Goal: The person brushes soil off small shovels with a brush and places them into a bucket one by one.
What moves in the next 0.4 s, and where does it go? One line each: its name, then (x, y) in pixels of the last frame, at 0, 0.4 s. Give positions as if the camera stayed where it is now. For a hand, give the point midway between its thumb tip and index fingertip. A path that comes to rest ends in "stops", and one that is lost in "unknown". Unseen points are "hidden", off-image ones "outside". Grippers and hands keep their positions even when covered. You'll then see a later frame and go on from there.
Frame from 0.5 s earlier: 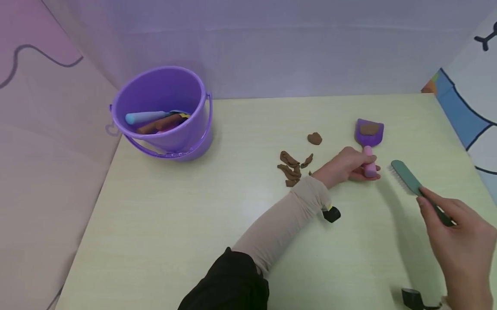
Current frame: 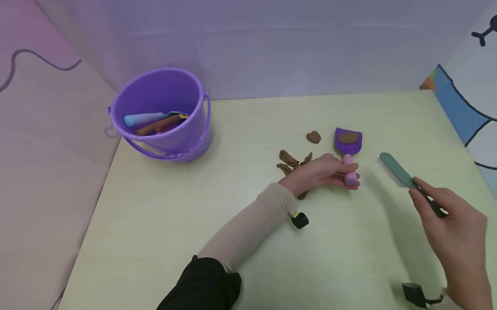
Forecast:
small purple shovel with pink handle: (348, 153) (329, 165)
green brush: (411, 183) (379, 177)
brown clump of soil: (348, 138) (329, 147)
left hand: (357, 171) (337, 185)
right hand: (412, 186) (378, 181)

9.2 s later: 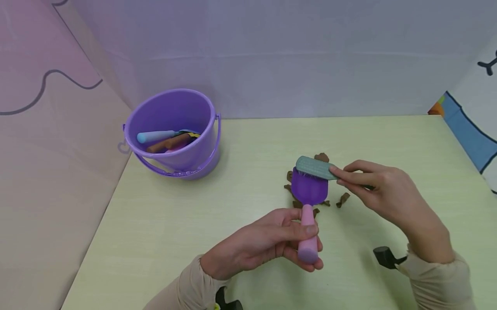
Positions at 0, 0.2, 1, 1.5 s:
green brush: (331, 172) (330, 170) (341, 161) (334, 179)
right hand: (335, 179) (335, 177) (342, 168) (340, 185)

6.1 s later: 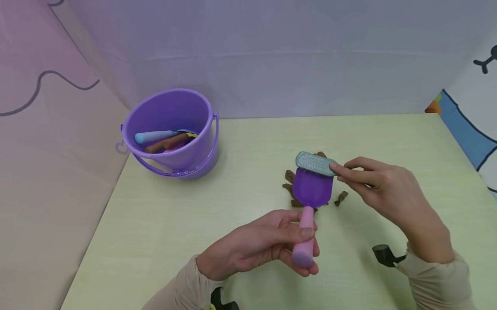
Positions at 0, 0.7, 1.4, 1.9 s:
small purple shovel with pink handle: (309, 207) (311, 202) (298, 207) (295, 210)
green brush: (331, 168) (342, 162) (346, 158) (325, 182)
left hand: (314, 234) (316, 232) (293, 238) (277, 233)
right hand: (336, 175) (343, 171) (349, 166) (330, 188)

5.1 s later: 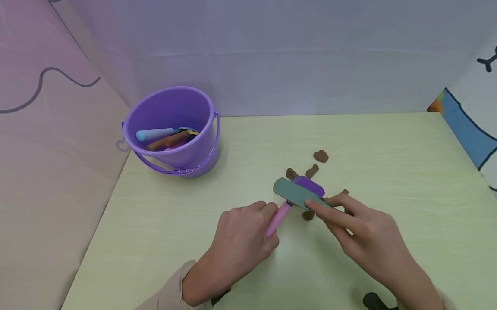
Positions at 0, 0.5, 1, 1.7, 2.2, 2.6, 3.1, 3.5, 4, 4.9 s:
small purple shovel with pink handle: (289, 204) (290, 203) (292, 204) (293, 208) (293, 207) (293, 207) (293, 207) (294, 208) (292, 208) (296, 215)
green brush: (308, 199) (309, 197) (315, 192) (324, 188) (331, 182) (318, 195) (313, 199) (327, 189) (331, 187) (315, 199)
brown clump of soil: hidden hidden hidden (301, 193) (301, 193) hidden hidden hidden hidden (326, 181)
right hand: (315, 214) (316, 212) (321, 209) (329, 202) (334, 197) (324, 208) (317, 211) (330, 206) (334, 202) (320, 211)

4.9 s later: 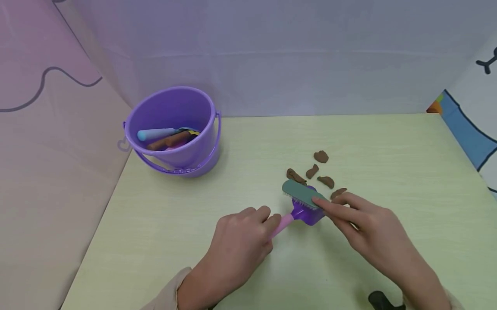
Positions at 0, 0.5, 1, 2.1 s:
small purple shovel with pink handle: (297, 214) (297, 216) (297, 215) (286, 203)
green brush: (315, 199) (325, 194) (335, 189) (311, 201)
left hand: (267, 229) (276, 224) (267, 225) (266, 222)
right hand: (320, 211) (329, 205) (339, 199) (314, 217)

